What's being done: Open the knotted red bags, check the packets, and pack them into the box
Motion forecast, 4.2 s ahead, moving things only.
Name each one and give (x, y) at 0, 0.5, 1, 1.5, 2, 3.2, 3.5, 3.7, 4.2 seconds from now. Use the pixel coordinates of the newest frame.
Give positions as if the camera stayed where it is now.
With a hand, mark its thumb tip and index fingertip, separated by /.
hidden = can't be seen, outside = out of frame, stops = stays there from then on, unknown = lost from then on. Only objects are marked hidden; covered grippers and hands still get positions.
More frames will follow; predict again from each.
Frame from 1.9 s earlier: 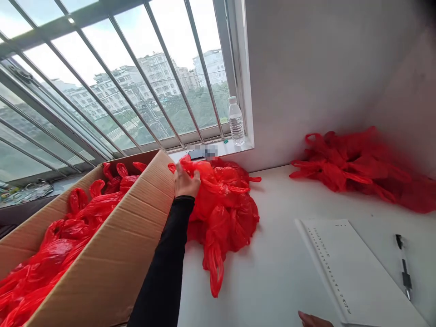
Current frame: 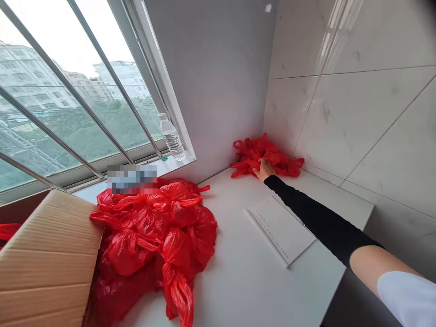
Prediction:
red plastic bag of packets: (259, 169) (262, 160) (260, 183) (261, 265) (247, 272) (266, 303) (271, 308) (267, 299) (260, 289)
right hand: (254, 168)/(257, 163) (257, 152)/(258, 150) (264, 166)/(260, 167) (274, 232)/(269, 235) (272, 238)/(273, 242) outside unknown

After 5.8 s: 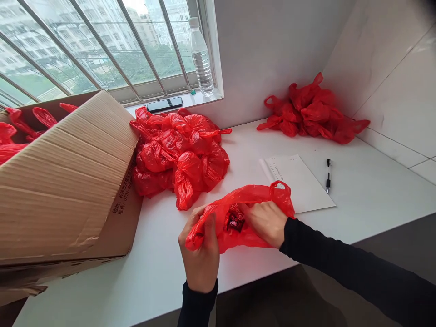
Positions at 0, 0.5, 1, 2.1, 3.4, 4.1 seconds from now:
red plastic bag of packets: (237, 216) (238, 222) (239, 220) (268, 211) (252, 240) (255, 231)
left hand: (211, 212)/(215, 205) (212, 214)/(216, 207) (214, 213)/(219, 211) (210, 210)/(215, 209) (258, 219)/(262, 216) (233, 217)/(238, 185)
right hand: (253, 215)/(246, 212) (242, 241)/(232, 235) (254, 226)/(240, 220) (337, 172)/(333, 175) (260, 197)/(241, 190) (251, 185)/(252, 191)

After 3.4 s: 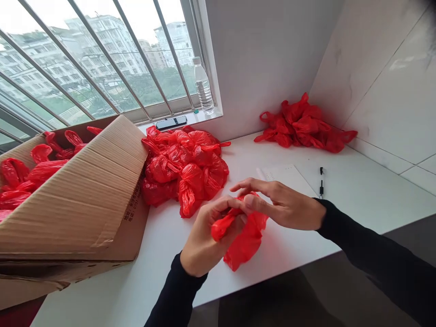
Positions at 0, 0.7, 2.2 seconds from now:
red plastic bag of packets: (242, 236) (246, 230) (148, 232)
left hand: (247, 220)/(250, 217) (229, 220)/(231, 192) (149, 263)/(126, 252)
right hand: (247, 201)/(234, 196) (242, 192)/(243, 197) (155, 225)/(149, 215)

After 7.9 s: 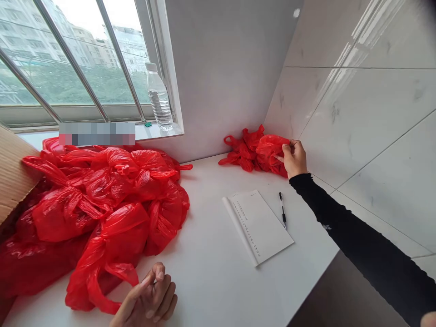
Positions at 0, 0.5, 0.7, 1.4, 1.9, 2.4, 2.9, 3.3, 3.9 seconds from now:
red plastic bag of packets: (274, 153) (221, 261) (225, 266) (215, 280) (215, 277) (202, 290) (203, 288) (203, 287) (202, 293)
right hand: (283, 144)/(283, 144) (251, 237)/(250, 244) (249, 246)/(241, 244) (231, 275)/(222, 255) (244, 246)/(243, 245) (248, 286)/(234, 277) (225, 282)/(224, 286) (226, 292)/(203, 278) (235, 279)/(227, 281)

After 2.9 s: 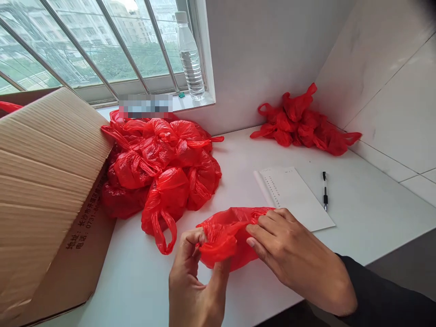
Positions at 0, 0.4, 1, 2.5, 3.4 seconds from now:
red plastic bag of packets: (233, 237) (234, 236) (233, 240) (235, 245) (246, 239)
left hand: (223, 241)/(213, 243) (216, 238)/(212, 231) (213, 239)/(204, 239) (205, 251)/(203, 249) (224, 239)/(215, 228)
right hand: (254, 237)/(251, 240) (255, 245)/(233, 229) (264, 237)/(255, 237) (238, 230)/(239, 233) (256, 237)/(244, 227)

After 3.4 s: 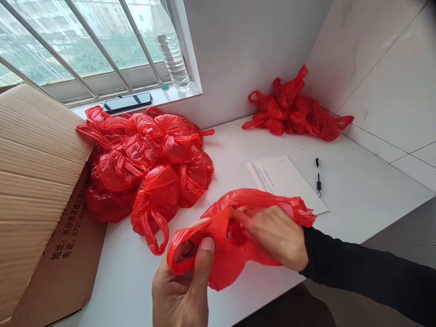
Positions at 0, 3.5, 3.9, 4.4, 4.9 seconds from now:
red plastic bag of packets: (238, 234) (257, 259) (255, 266) (239, 268) (243, 262)
left hand: (212, 239)/(205, 227) (291, 272)/(279, 247) (266, 228)/(264, 257) (245, 236)/(246, 245) (213, 244)/(228, 228)
right hand: (250, 230)/(238, 221) (241, 274)/(232, 264) (252, 220)/(244, 218) (254, 287)/(243, 255) (233, 236)/(212, 229)

